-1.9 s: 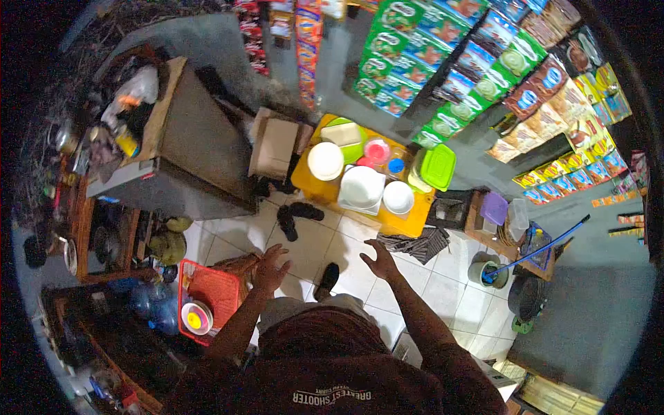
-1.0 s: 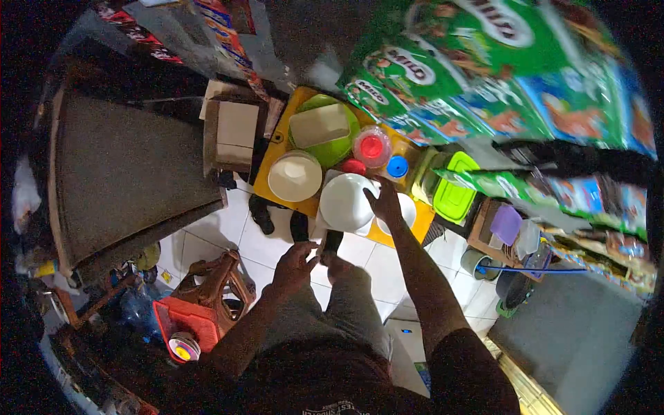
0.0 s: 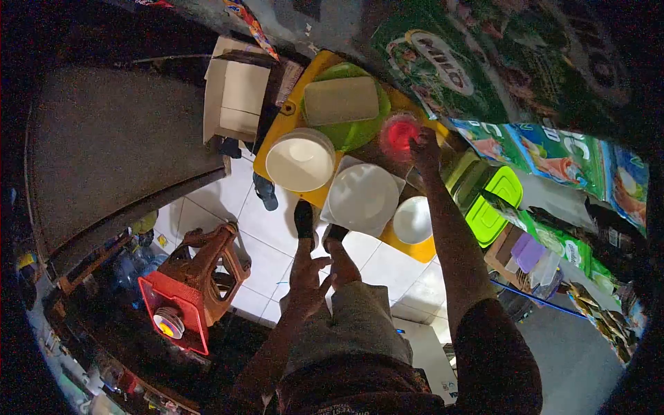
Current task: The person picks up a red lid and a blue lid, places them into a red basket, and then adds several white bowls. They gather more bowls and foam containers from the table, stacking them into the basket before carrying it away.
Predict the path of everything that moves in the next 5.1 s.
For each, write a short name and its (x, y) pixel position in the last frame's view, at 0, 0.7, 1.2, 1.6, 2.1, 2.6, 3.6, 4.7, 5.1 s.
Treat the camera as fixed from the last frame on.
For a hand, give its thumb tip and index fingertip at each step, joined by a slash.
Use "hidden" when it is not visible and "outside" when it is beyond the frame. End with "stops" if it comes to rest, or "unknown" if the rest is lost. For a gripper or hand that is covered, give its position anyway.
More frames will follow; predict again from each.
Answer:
red plastic lid: (402, 134) (400, 139) (398, 139) (400, 142) (348, 209) (331, 222) (319, 264) (188, 390) (185, 414)
blue plastic lid: (427, 165) (427, 165) (427, 165) (427, 165) (427, 165) (429, 164) (422, 182) (298, 378) (282, 411)
left hand: (333, 278)/(329, 267) (329, 279)/(326, 261) (336, 276)/(331, 262) (339, 276)/(335, 263) (328, 220)/(326, 206) (317, 226)/(315, 215) (303, 264)/(301, 245) (183, 394)/(174, 385) outside/(164, 408)
right hand: (408, 137)/(416, 130) (391, 150)/(404, 125) (395, 147)/(406, 124) (396, 150)/(408, 124) (340, 224)/(354, 189) (398, 173)/(412, 157) (421, 194)/(428, 186) outside outside

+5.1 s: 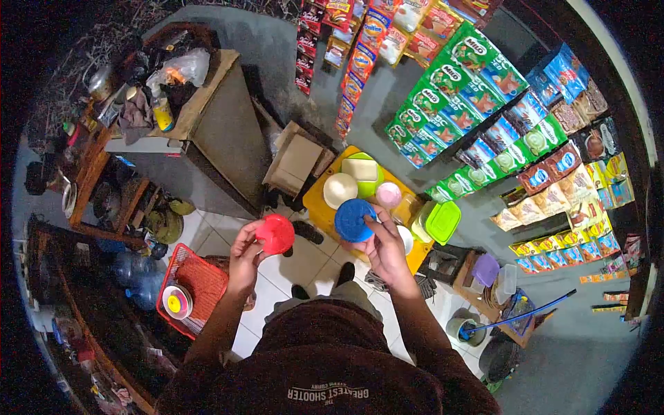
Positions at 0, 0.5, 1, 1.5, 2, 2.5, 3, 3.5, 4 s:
red plastic lid: (275, 234) (326, 213) (299, 253) (226, 364) (201, 387) (169, 351) (165, 327) (180, 314) (173, 306)
blue plastic lid: (355, 221) (390, 201) (344, 226) (232, 334) (191, 360) (158, 319) (143, 292) (147, 286) (145, 303)
left hand: (263, 242)/(263, 222) (314, 221)/(310, 204) (296, 263)/(281, 252) (229, 369)/(217, 363) (204, 392)/(195, 387) (174, 358)/(169, 355) (169, 335)/(168, 334) (182, 320)/(181, 320) (174, 311)/(172, 309)
right hand: (371, 220)/(364, 207) (398, 200)/(390, 188) (346, 230)/(340, 206) (243, 328)/(235, 320) (201, 353)/(194, 347) (166, 315)/(161, 308) (150, 291)/(147, 287) (151, 286)/(151, 281) (148, 302)/(148, 295)

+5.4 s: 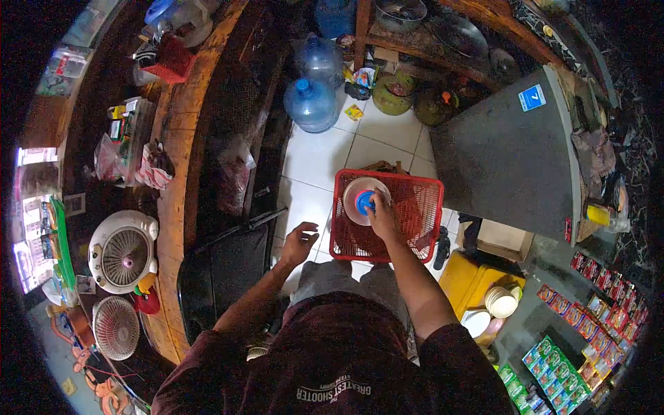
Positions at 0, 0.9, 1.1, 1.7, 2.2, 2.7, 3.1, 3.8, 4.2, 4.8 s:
cream white bowl: (501, 303) (501, 303) (501, 303) (501, 303) (501, 303) (501, 303) (495, 298) (496, 304) (483, 311) (503, 317)
cream white bowl: hidden hidden hidden hidden hidden hidden hidden (506, 305) (502, 302) (515, 320)
left hand: (317, 236)/(315, 227) (369, 231)/(372, 223) (402, 252)/(408, 243) (463, 342)/(466, 334) (481, 334)/(485, 327) (508, 303)/(516, 295) (501, 288)/(508, 283) (503, 296)/(503, 290) (489, 306)/(484, 303) (505, 314)/(507, 308)
right hand: (367, 207)/(373, 197) (412, 260)/(427, 248) (435, 282)/(450, 273) (446, 372)/(454, 370) (448, 370)/(452, 367) (484, 352)/(485, 350) (471, 355)/(471, 354) (498, 324)/(501, 323) (498, 308)/(503, 307) (509, 326)/(510, 323)

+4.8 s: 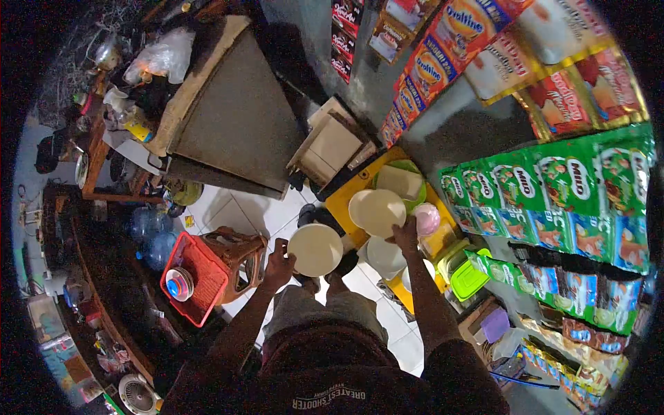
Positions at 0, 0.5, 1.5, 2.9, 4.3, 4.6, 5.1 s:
cream white bowl: (315, 250) (274, 248) (183, 258) (204, 409) (159, 335) (159, 337) (157, 355)
cream white bowl: (382, 213) (359, 247) (283, 236) (176, 364) (153, 304) (159, 303) (169, 301)
left hand: (293, 253)/(287, 246) (252, 252)/(250, 238) (166, 278)/(184, 256) outside/(209, 410) (155, 355)/(160, 346) (155, 352)/(158, 348) (171, 358)/(150, 358)
right hand: (390, 225)/(400, 215) (373, 263)/(380, 242) (326, 220)/(312, 202) (173, 362)/(176, 350) (165, 311)/(163, 295) (174, 318)/(171, 305) (183, 335)/(169, 319)

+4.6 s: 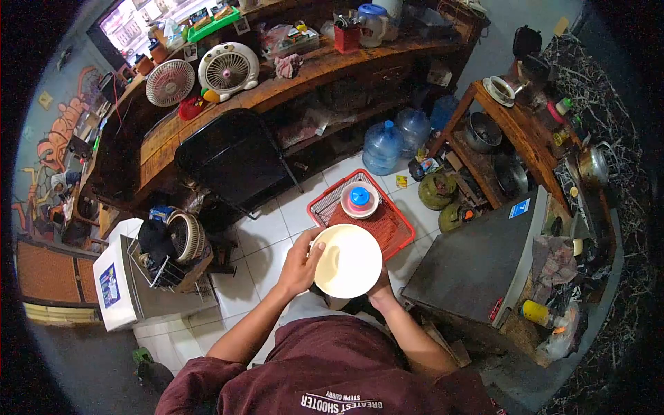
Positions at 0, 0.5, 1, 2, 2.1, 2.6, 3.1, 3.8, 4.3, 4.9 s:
cream white bowl: (345, 260) (317, 235) (328, 229) (374, 221) (377, 224) (386, 226) stops
cream white bowl: (378, 252) (370, 248) (364, 244) (381, 231) (381, 231) (398, 220) hidden hidden hidden hidden
left hand: (324, 244)/(324, 235) (315, 270)/(308, 205) (326, 260)/(323, 204) (380, 247)/(371, 203) (379, 247)/(374, 203) (382, 245)/(392, 211) (385, 245)/(397, 215) (384, 245)/(395, 214) (387, 252)/(389, 219) (350, 228)/(338, 191)
right hand: (358, 270)/(366, 250) (328, 256)/(347, 234) (376, 251)/(371, 253) (376, 245)/(377, 246) (378, 244)/(377, 245) (393, 251)/(389, 250) (413, 249)/(408, 249) (419, 258)/(415, 258) (422, 252)/(418, 252) (405, 193)/(401, 190)

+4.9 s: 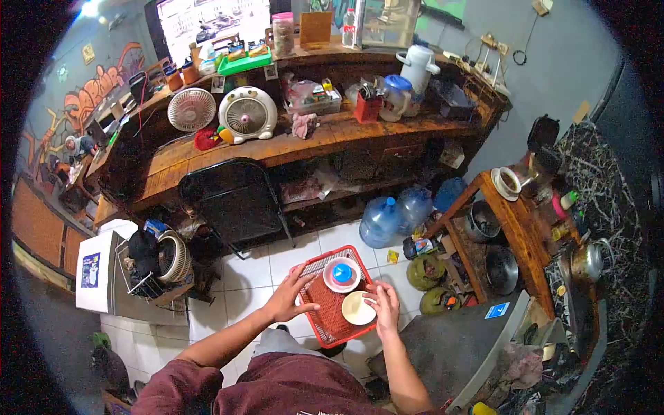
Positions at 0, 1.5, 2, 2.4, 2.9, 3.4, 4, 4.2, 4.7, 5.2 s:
left hand: (318, 310)/(315, 274) (285, 408)/(314, 402) outside outside outside outside outside outside outside (313, 413)/(316, 409)
right hand: (380, 288)/(377, 283) outside outside outside outside outside outside outside outside outside

